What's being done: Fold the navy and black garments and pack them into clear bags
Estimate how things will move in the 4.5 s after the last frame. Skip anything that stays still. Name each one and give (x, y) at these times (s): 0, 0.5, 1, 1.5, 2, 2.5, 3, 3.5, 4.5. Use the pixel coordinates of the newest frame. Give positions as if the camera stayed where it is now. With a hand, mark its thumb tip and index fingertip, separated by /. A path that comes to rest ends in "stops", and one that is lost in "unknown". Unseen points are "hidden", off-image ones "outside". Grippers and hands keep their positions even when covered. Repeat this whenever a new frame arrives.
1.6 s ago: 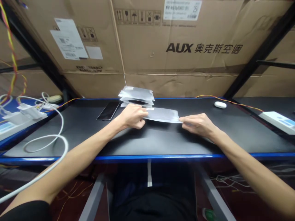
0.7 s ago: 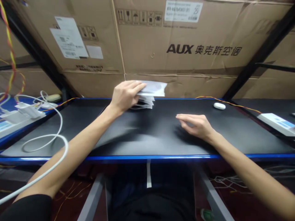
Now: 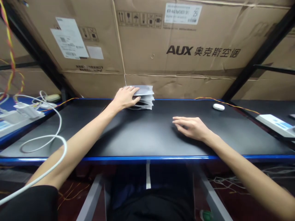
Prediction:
left hand: (139, 97)/(139, 89) (144, 113)/(147, 103) unknown
right hand: (178, 126)/(173, 125) (172, 130)/(166, 123) (161, 132)/(157, 118) unknown

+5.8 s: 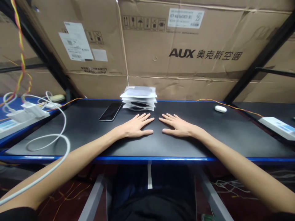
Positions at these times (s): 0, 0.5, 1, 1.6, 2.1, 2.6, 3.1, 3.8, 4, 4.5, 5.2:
frosted clear zip bag: (139, 91) (139, 91) (139, 91) (139, 91) (143, 91) (155, 104) (163, 119) (161, 119) (161, 119) (162, 116) (157, 117)

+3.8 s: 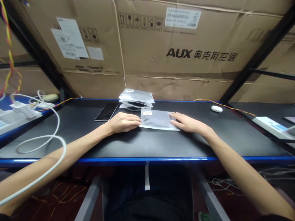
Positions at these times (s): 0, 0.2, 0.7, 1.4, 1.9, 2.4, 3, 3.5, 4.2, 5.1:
frosted clear zip bag: (159, 119) (158, 119) (159, 117) (155, 117) (155, 118) (154, 117) (154, 116) (156, 116) (159, 116) (171, 111)
navy garment: hidden hidden hidden hidden hidden (157, 123) (157, 123) (158, 123) (165, 138) (164, 143)
left hand: (138, 126)/(141, 126) (137, 126)/(141, 126) (138, 126)/(139, 127) (134, 122)/(134, 124) (135, 127)/(141, 125) (150, 133)/(157, 125) (154, 129)/(157, 121) (159, 125)/(157, 118) (152, 141)/(164, 143) (153, 149)/(163, 150)
right hand: (171, 122)/(168, 114) (170, 123)/(165, 117) (146, 130)/(145, 127) (167, 128)/(168, 129) (175, 126)/(177, 130) (172, 127)/(174, 131) (172, 127)/(174, 130) unknown

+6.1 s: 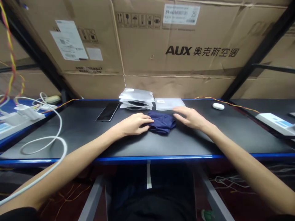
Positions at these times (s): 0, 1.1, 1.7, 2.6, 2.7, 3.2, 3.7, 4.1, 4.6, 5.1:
navy garment: (160, 122) (156, 121) (159, 122) (155, 122) (155, 122) (157, 123) (158, 131) (157, 131) (157, 134) (157, 135)
left hand: (149, 128)/(154, 123) (138, 117)/(142, 117) (154, 129)/(152, 123) (131, 115)/(130, 116) (135, 116)/(135, 115) (134, 124)/(132, 123) (137, 130)/(137, 130) (143, 119)/(147, 117) (143, 112)/(141, 115) (147, 118)/(147, 117)
right hand: (175, 116)/(170, 111) (174, 125)/(170, 116) (169, 128)/(164, 120) (178, 126)/(174, 120) (179, 123)/(176, 121) (185, 126)/(184, 125) (187, 129)/(184, 129) (183, 125)/(179, 121) (179, 111)/(180, 114) (171, 116)/(169, 114)

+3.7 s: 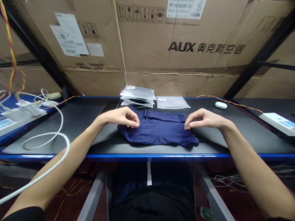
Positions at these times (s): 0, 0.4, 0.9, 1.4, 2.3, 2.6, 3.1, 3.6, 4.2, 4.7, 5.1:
frosted clear zip bag: (138, 92) (138, 92) (138, 92) (138, 92) (138, 92) (143, 93) (146, 90) (161, 120) (158, 120) (157, 120) (153, 116)
navy garment: (159, 129) (158, 129) (158, 132) (158, 133) (157, 133) (155, 138) stops
left hand: (138, 128)/(138, 128) (145, 117)/(148, 115) (144, 110)/(142, 112) (148, 116)/(149, 114) (149, 119)/(152, 112) (137, 99)/(143, 93) (139, 93)/(145, 88) (153, 123)/(161, 118) (134, 124)/(146, 121) (133, 127)/(138, 126) (134, 128)/(137, 127)
right hand: (189, 127)/(185, 128) (184, 123)/(180, 119) (181, 109)/(181, 112) (173, 115)/(170, 112) (166, 130)/(162, 117) (166, 130)/(163, 117) (167, 128)/(164, 116) (178, 117)/(172, 115) (177, 118)/(172, 115) (178, 115)/(173, 112) (148, 131)/(147, 130)

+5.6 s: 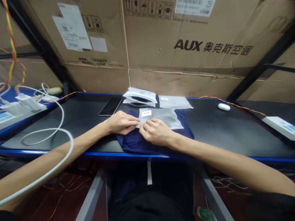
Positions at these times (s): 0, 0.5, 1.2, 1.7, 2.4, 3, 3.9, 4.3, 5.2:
frosted clear zip bag: (159, 117) (155, 114) (157, 113) (158, 112) (159, 111) (158, 113) (172, 105) stops
black garment: hidden hidden (158, 121) (161, 120) (160, 122) (158, 134) (157, 134) (157, 133) (159, 132)
left hand: (135, 125)/(138, 126) (132, 116)/(136, 118) (139, 120)/(142, 118) (157, 124)/(164, 114) (151, 125)/(163, 123) (139, 138)/(160, 139) (140, 139)/(159, 140) (139, 138)/(159, 139) (146, 136)/(160, 135)
right hand: (145, 128)/(143, 129) (170, 126)/(167, 127) (177, 124)/(177, 126) (175, 124)/(175, 126) (177, 123)/(179, 126) (176, 124)/(167, 120) (189, 104)/(184, 105) (188, 108)/(183, 108) (192, 104)/(185, 102)

